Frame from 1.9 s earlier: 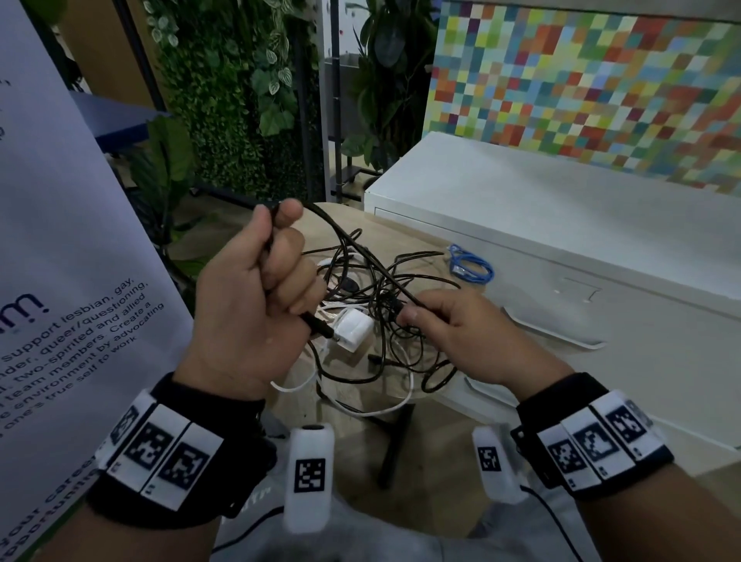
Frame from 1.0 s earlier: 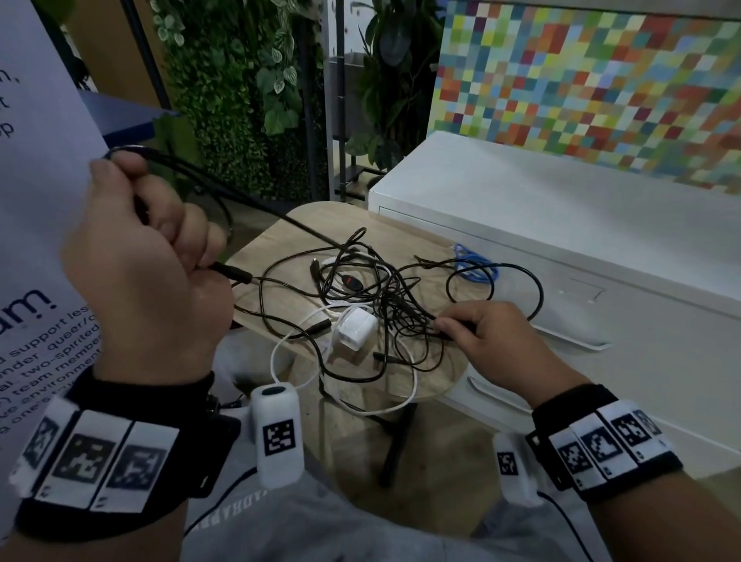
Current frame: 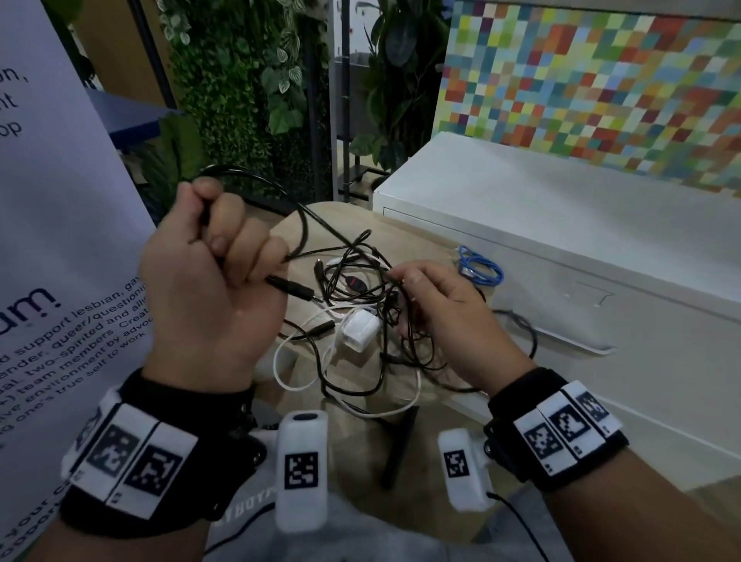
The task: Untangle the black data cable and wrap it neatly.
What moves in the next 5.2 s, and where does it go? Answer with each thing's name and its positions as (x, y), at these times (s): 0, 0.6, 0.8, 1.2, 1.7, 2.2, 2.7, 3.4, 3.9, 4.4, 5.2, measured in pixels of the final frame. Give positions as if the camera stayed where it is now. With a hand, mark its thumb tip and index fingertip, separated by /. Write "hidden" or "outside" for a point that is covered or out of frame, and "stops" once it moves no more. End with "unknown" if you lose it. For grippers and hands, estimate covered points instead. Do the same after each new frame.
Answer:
black data cable: (295, 214) (312, 217) (324, 210) (318, 208) (338, 316) (398, 310) (364, 258) (363, 238) (374, 246) (383, 252) (333, 238)
left hand: (207, 185)/(217, 197) (237, 199)/(255, 212) (250, 191)/(265, 209) (234, 174)/(260, 195) (273, 209)/(304, 233) (391, 304)/(382, 346) (314, 233)/(326, 247) (384, 252)/(385, 265) (385, 269)/(389, 275) (382, 258)/(388, 289) (266, 208)/(285, 228)
right hand: (406, 273)/(389, 279) (350, 312)/(381, 274) (347, 308)/(372, 253) (358, 289)/(351, 297) (382, 359)/(347, 345) (384, 334)/(384, 330) (410, 283)/(392, 271) (372, 319)/(387, 334) (381, 297)/(402, 315) (380, 299)/(386, 300) (407, 249)/(397, 254)

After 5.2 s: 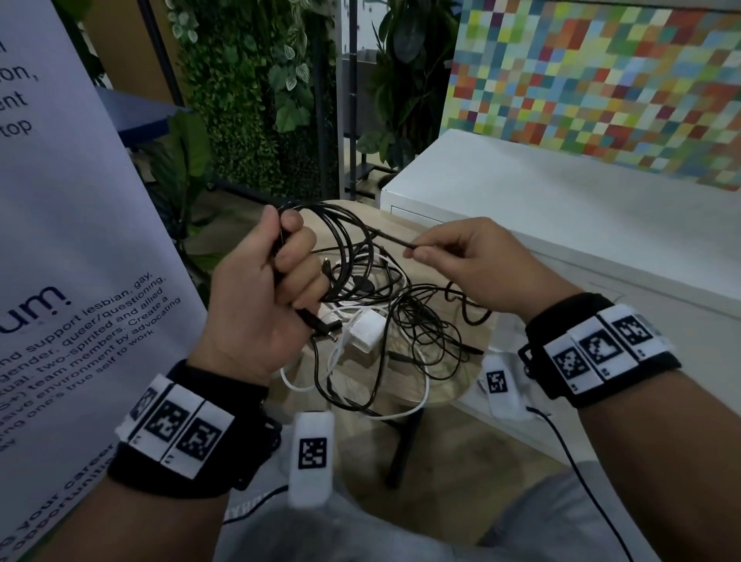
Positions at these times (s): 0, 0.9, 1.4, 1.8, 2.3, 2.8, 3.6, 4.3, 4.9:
black data cable: (342, 238) (398, 313) (338, 275) (317, 285) (310, 234) (375, 251) (350, 270) (318, 236) (386, 298)
left hand: (274, 207)/(293, 227) (403, 268)/(394, 319) (338, 242)/(319, 285) (318, 279)/(278, 289) (323, 223)/(329, 236) (393, 255)/(380, 273) (309, 222)/(313, 259) (338, 227)/(339, 227) (360, 250)/(362, 284)
right hand: (416, 249)/(405, 254) (375, 322)/(392, 314) (428, 303)/(447, 317) (444, 249)/(455, 269) (375, 299)/(383, 307) (366, 307)/(388, 308) (421, 308)/(426, 311) (378, 329)/(356, 318) (417, 253)/(417, 276)

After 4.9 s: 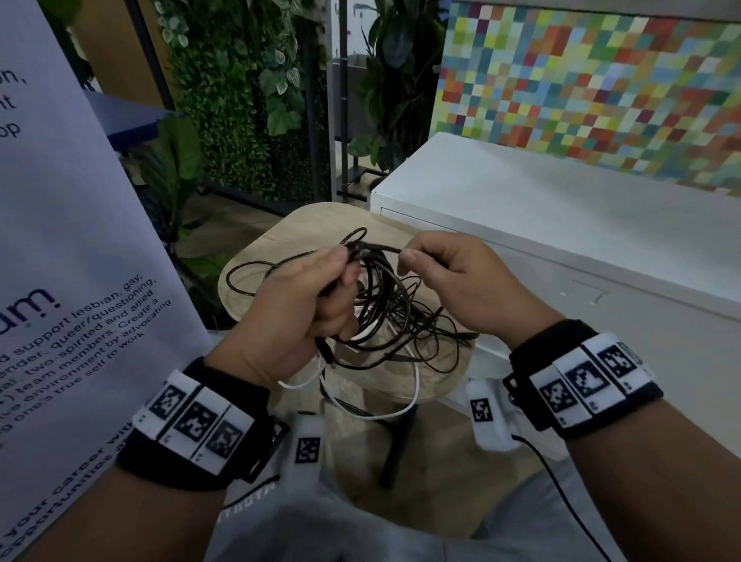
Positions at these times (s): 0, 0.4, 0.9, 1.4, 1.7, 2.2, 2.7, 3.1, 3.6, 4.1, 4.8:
black data cable: (373, 295) (317, 226) (344, 258) (337, 256) (298, 230) (297, 212) (293, 212) (323, 300) (336, 289) (348, 284) (322, 249)
left hand: (347, 249)/(349, 281) (266, 195)/(282, 207) (353, 265)/(340, 281) (298, 210)/(308, 248) (260, 186)/(270, 204) (304, 225)/(303, 227) (296, 202)/(300, 216) (351, 273)/(333, 306) (347, 274)/(343, 282) (329, 236)/(337, 268) (262, 199)/(283, 222)
right hand: (404, 252)/(403, 274) (380, 274)/(377, 291) (346, 294)/(357, 300) (371, 220)/(357, 238) (354, 267)/(345, 293) (343, 284)/(320, 283) (322, 309)/(302, 319) (328, 310)/(334, 320) (358, 261)/(373, 266) (358, 236)/(352, 278) (376, 266)/(373, 264)

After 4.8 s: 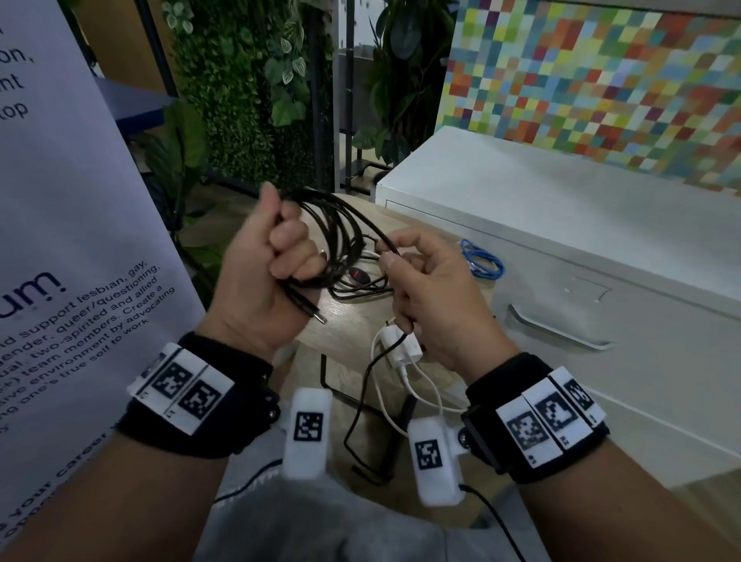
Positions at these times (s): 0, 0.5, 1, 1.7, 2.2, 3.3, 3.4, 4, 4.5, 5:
black data cable: (330, 238) (354, 243) (365, 290) (370, 258) (380, 238) (364, 259) (359, 244) (394, 297) (397, 311) (394, 306)
left hand: (272, 185)/(293, 209) (383, 258)/(358, 249) (409, 311)/(374, 308) (356, 226)/(360, 237) (404, 253)/(385, 245) (358, 218)/(373, 223) (364, 221)/(371, 226) (432, 320)/(408, 316) (385, 254)/(386, 300) (367, 234)/(380, 288)
right hand: (384, 256)/(380, 253) (339, 326)/(334, 334) (396, 302)/(388, 294) (398, 285)/(375, 294) (399, 324)/(383, 335) (397, 296)/(399, 317) (377, 315)/(379, 327) (407, 307)/(400, 303) (453, 245)/(457, 268) (433, 249)/(415, 256)

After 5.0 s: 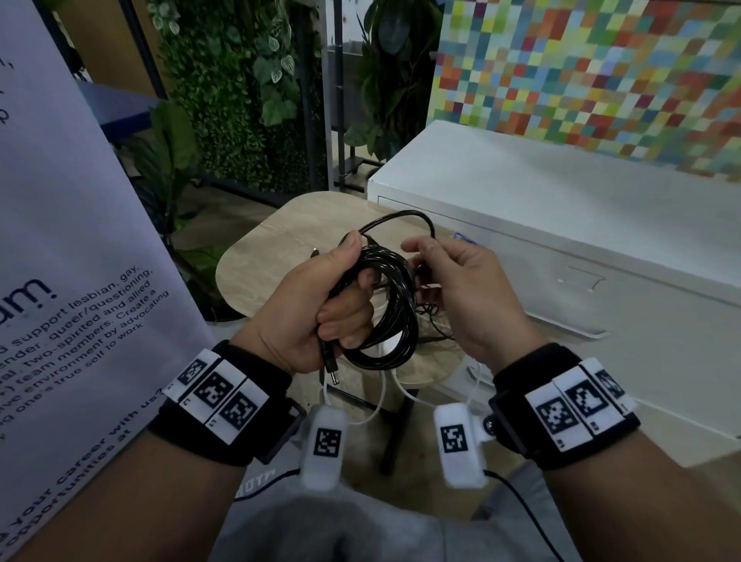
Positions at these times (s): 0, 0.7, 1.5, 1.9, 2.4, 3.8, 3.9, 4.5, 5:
black data cable: (384, 301) (385, 292) (394, 281) (388, 275) (376, 284) (387, 263) stops
left hand: (355, 230)/(368, 283) (373, 232)/(374, 276) (376, 231)/(395, 256) (369, 228)/(381, 258) (364, 231)/(350, 275) (378, 218)/(374, 237) (376, 217)/(372, 237) (387, 218)/(382, 239) (378, 242)/(376, 259)
right hand: (424, 242)/(405, 250) (417, 250)/(370, 271) (405, 252)/(412, 251) (378, 298)/(383, 239) (440, 238)/(443, 240) (393, 282)/(398, 273) (399, 277)/(391, 273) (404, 273)/(393, 265) (410, 260)/(401, 254)

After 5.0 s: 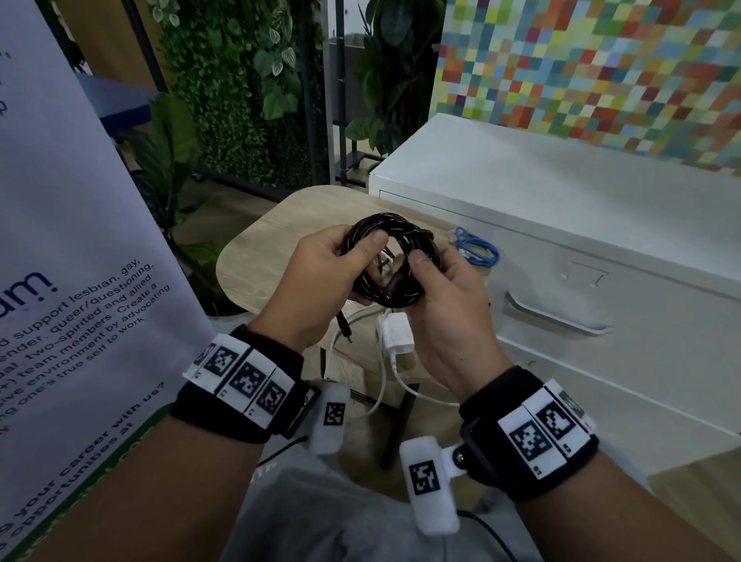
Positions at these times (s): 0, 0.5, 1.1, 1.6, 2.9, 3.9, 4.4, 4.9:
left hand: (379, 235)/(376, 253) (399, 225)/(389, 236) (388, 229)/(379, 240) (377, 235)/(377, 241) (369, 221)/(374, 214) (377, 247)/(383, 226) (393, 259)/(390, 243) (384, 261)/(393, 246)
right hand: (411, 254)/(402, 248) (386, 282)/(399, 264) (386, 290)/(386, 237) (390, 279)/(399, 244) (392, 290)/(386, 246) (401, 261)/(403, 243) (408, 268)/(410, 243) (403, 269)/(402, 247)

